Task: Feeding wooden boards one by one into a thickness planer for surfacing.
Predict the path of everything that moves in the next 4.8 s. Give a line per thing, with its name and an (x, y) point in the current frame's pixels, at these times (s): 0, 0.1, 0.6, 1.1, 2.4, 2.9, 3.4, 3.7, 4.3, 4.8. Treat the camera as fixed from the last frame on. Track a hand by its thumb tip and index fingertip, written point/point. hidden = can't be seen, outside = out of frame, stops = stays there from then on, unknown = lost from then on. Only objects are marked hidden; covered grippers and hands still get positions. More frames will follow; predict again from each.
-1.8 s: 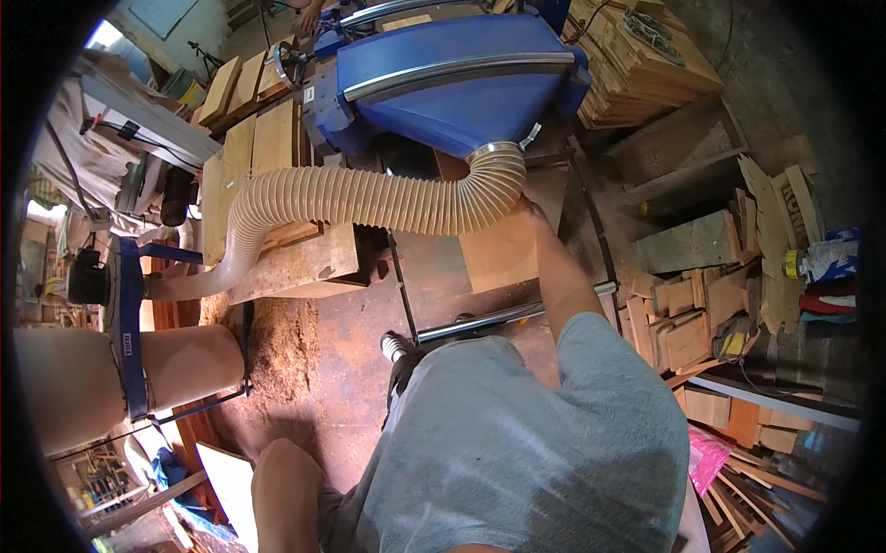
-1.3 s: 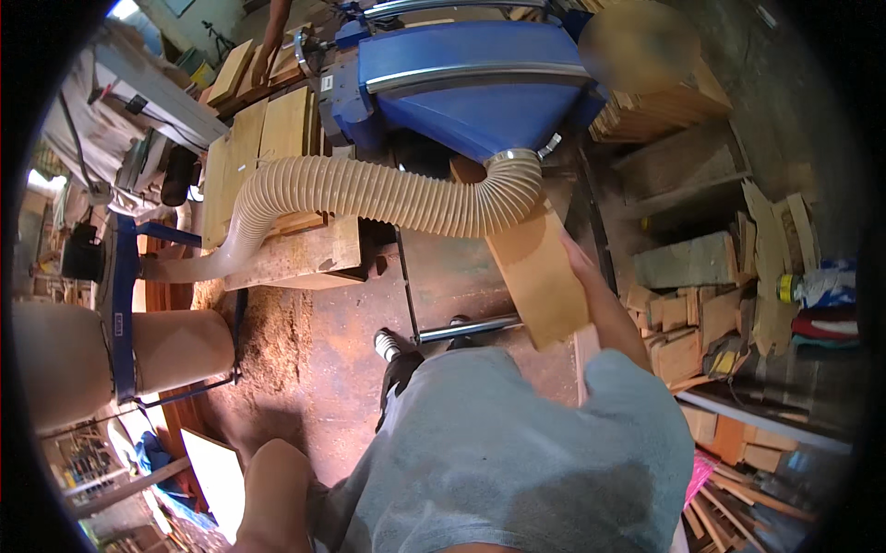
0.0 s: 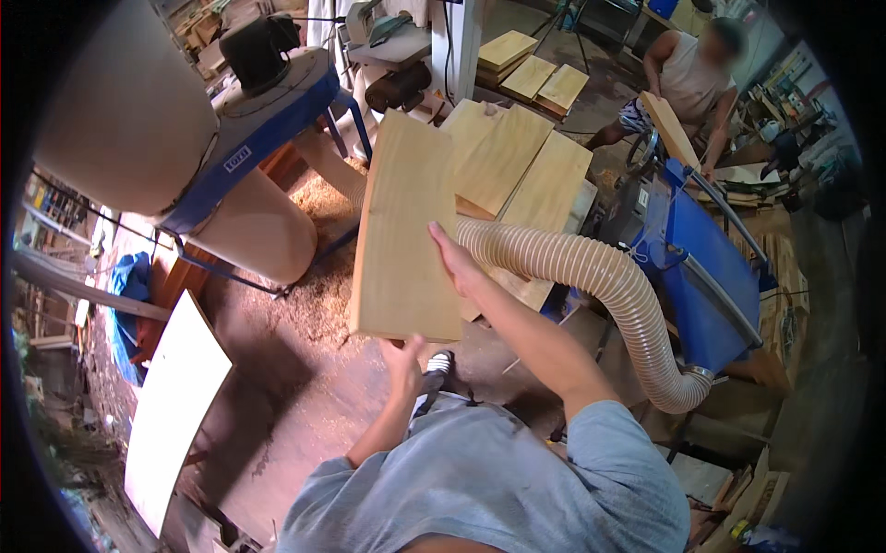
pale yellow wooden board: (407, 228) (394, 225) (401, 210) (398, 195) (451, 139) stops
pale yellow wooden board: (671, 131) (671, 131) (671, 131) (671, 131) (671, 131) (671, 131) (654, 331) (652, 332) (630, 358) (646, 424)
left hand: (427, 331)/(404, 314) (393, 294)/(372, 283) (379, 243)/(362, 235) (363, 219)/(361, 216) (488, 389)/(483, 381) (499, 417)/(495, 412) (501, 418)/(498, 415) (498, 417)/(494, 414) (491, 425)/(487, 421) (499, 422)/(495, 418)
right hand: (432, 226)/(417, 241) (417, 218)/(406, 234) (421, 199)/(411, 214) (419, 201)/(412, 220) (639, 407)/(636, 405) (637, 396)/(633, 396) (654, 409)/(646, 401) (660, 392)/(647, 389) (649, 385)/(643, 387) (666, 441)/(648, 438)

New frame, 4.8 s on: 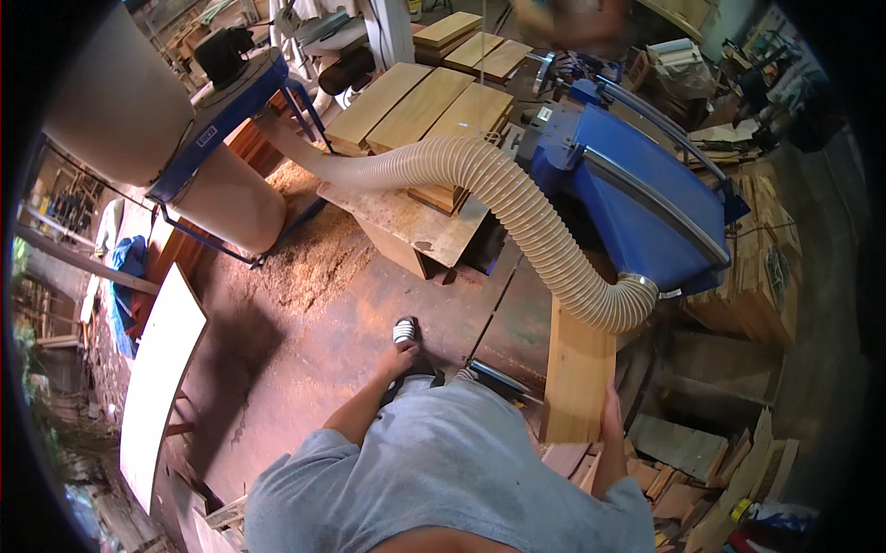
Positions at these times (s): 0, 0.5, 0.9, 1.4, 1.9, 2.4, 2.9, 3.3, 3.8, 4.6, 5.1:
pale yellow wooden board: (581, 353) (491, 322) (464, 225) (456, 142) (466, 121) stops
light tan wooden board: hidden hidden (636, 119) (636, 119) (636, 119) (636, 119) (636, 119) (636, 119) (595, 262) (591, 269) (588, 292)
left hand: (415, 350)/(415, 348) (451, 333)/(465, 334) (412, 227)/(432, 240) (412, 184)/(425, 180) (409, 227)/(418, 229) (386, 342)/(386, 343) (398, 358)/(399, 356) (392, 355)/(393, 354) (390, 358)/(391, 357) (381, 363)/(382, 361) (385, 365)/(386, 363)
right hand: (613, 378)/(593, 377) (549, 351)/(541, 358) (498, 250)/(498, 262) (469, 213)/(470, 214) (535, 365)/(535, 362) (624, 321)/(619, 315) (633, 297)/(626, 291) (627, 325)/(619, 321) (625, 325)/(620, 324) (629, 306)/(624, 310) unknown

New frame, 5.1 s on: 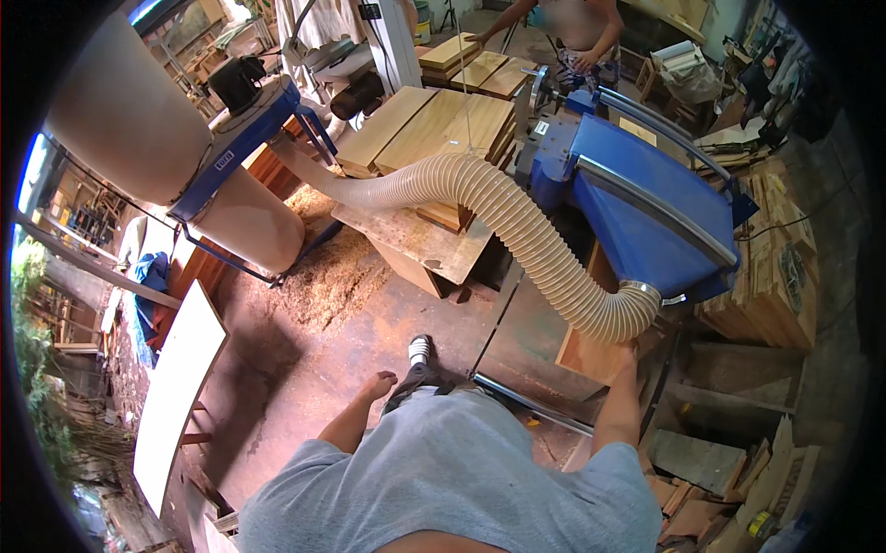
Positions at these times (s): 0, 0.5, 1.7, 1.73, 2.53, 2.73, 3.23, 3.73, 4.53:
light tan wooden board: (598, 305) (595, 330) (463, 307) (453, 300) (370, 166) (377, 147) (422, 130) stops
left hand: (394, 379)/(395, 377) (399, 381)/(399, 378) (395, 366)/(396, 364) (392, 363)/(393, 361) (322, 202)/(330, 201) (338, 178)/(341, 178) (379, 163)/(386, 169) (361, 228)/(359, 226) (403, 368)/(405, 369)

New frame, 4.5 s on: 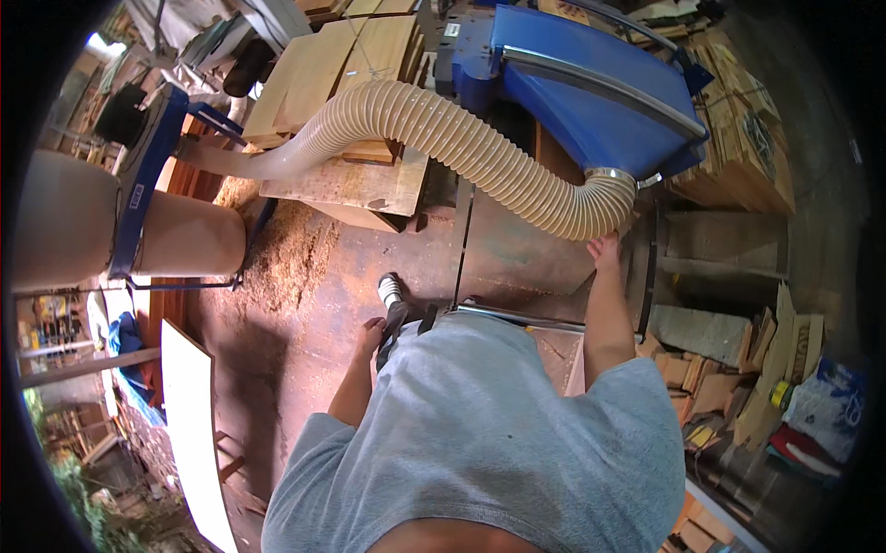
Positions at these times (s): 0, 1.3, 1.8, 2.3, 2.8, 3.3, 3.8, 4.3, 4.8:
knotty yellow wooden board: (556, 159) (560, 196) (561, 215) (565, 241) (479, 276) (258, 187) (231, 168) (267, 97) (272, 90)
left hand: (383, 322)/(386, 321) (380, 327)/(382, 328) (380, 335)/(382, 335) (375, 340)/(377, 339) (364, 335)/(366, 333) (273, 277)/(293, 269) (217, 217)/(212, 223) (239, 148)/(245, 145) (305, 232)/(305, 230)
right hand: (612, 227)/(607, 226) (602, 208)/(601, 212) (600, 204)/(595, 206) (598, 238)/(584, 236) (533, 262)/(518, 270) (260, 171)/(265, 187) (235, 179)/(251, 190) (369, 242)/(369, 249) (523, 263)/(520, 263)

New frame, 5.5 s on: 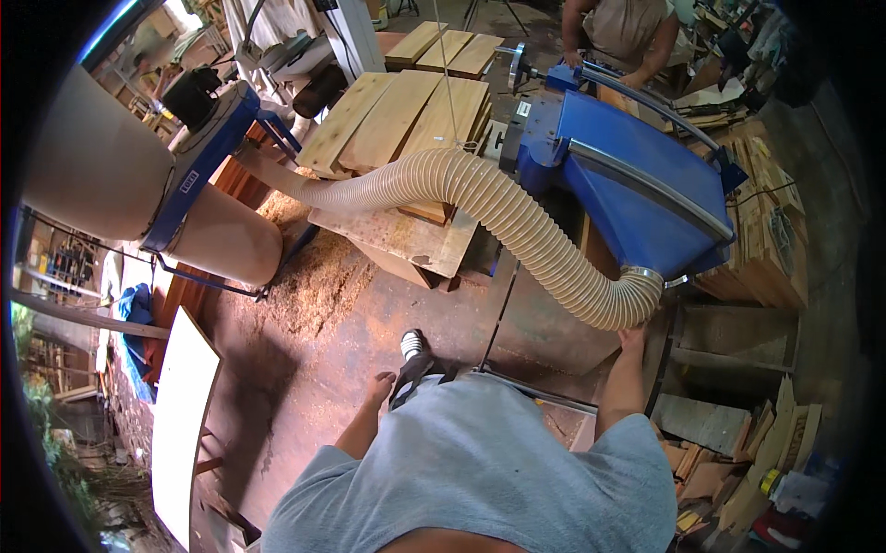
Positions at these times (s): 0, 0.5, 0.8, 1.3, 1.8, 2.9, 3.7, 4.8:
wide yellow wooden board: (616, 100) (594, 249) (592, 255) (595, 264) (593, 287) (530, 356) (372, 160) (447, 116)
left hand: (392, 376)/(394, 376) (388, 379)/(389, 378) (392, 389)/(393, 387) (391, 387)/(393, 387) (392, 389)/(394, 388) (441, 372)/(449, 366) (300, 169)/(328, 162) (345, 150)/(362, 147)
right hand: (642, 315)/(637, 315) (645, 295)/(636, 295) (643, 280)/(634, 280) (641, 284)/(632, 284) (635, 311)/(626, 309) (593, 375)/(580, 375) (370, 170)/(373, 173) (365, 240)/(361, 236)

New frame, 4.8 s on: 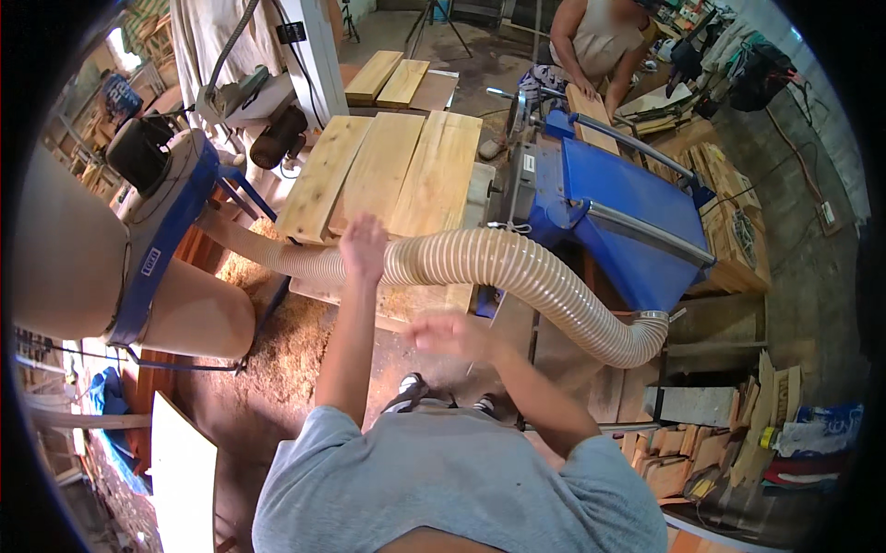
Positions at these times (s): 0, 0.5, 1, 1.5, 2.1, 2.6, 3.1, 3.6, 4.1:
orange-brown wooden board: (591, 120) (591, 120) (591, 120) (587, 289) (586, 299) (585, 311) (587, 326) (591, 349) (575, 398)
left hand: (352, 224)/(366, 217) (430, 416)/(427, 414) (434, 430)/(432, 429) (431, 429)/(429, 428) (430, 432)/(428, 430) (431, 436)/(429, 435) (433, 436)/(432, 435) (430, 436)/(428, 433) (495, 423)/(494, 417)
right hand: (425, 344)/(413, 336) (615, 374)/(609, 373) (633, 337)/(623, 330) (625, 341)/(615, 337) (620, 338)/(616, 338) (618, 334)/(614, 338) (611, 344)/(606, 349) (616, 360)/(610, 360) (618, 405)/(603, 407)

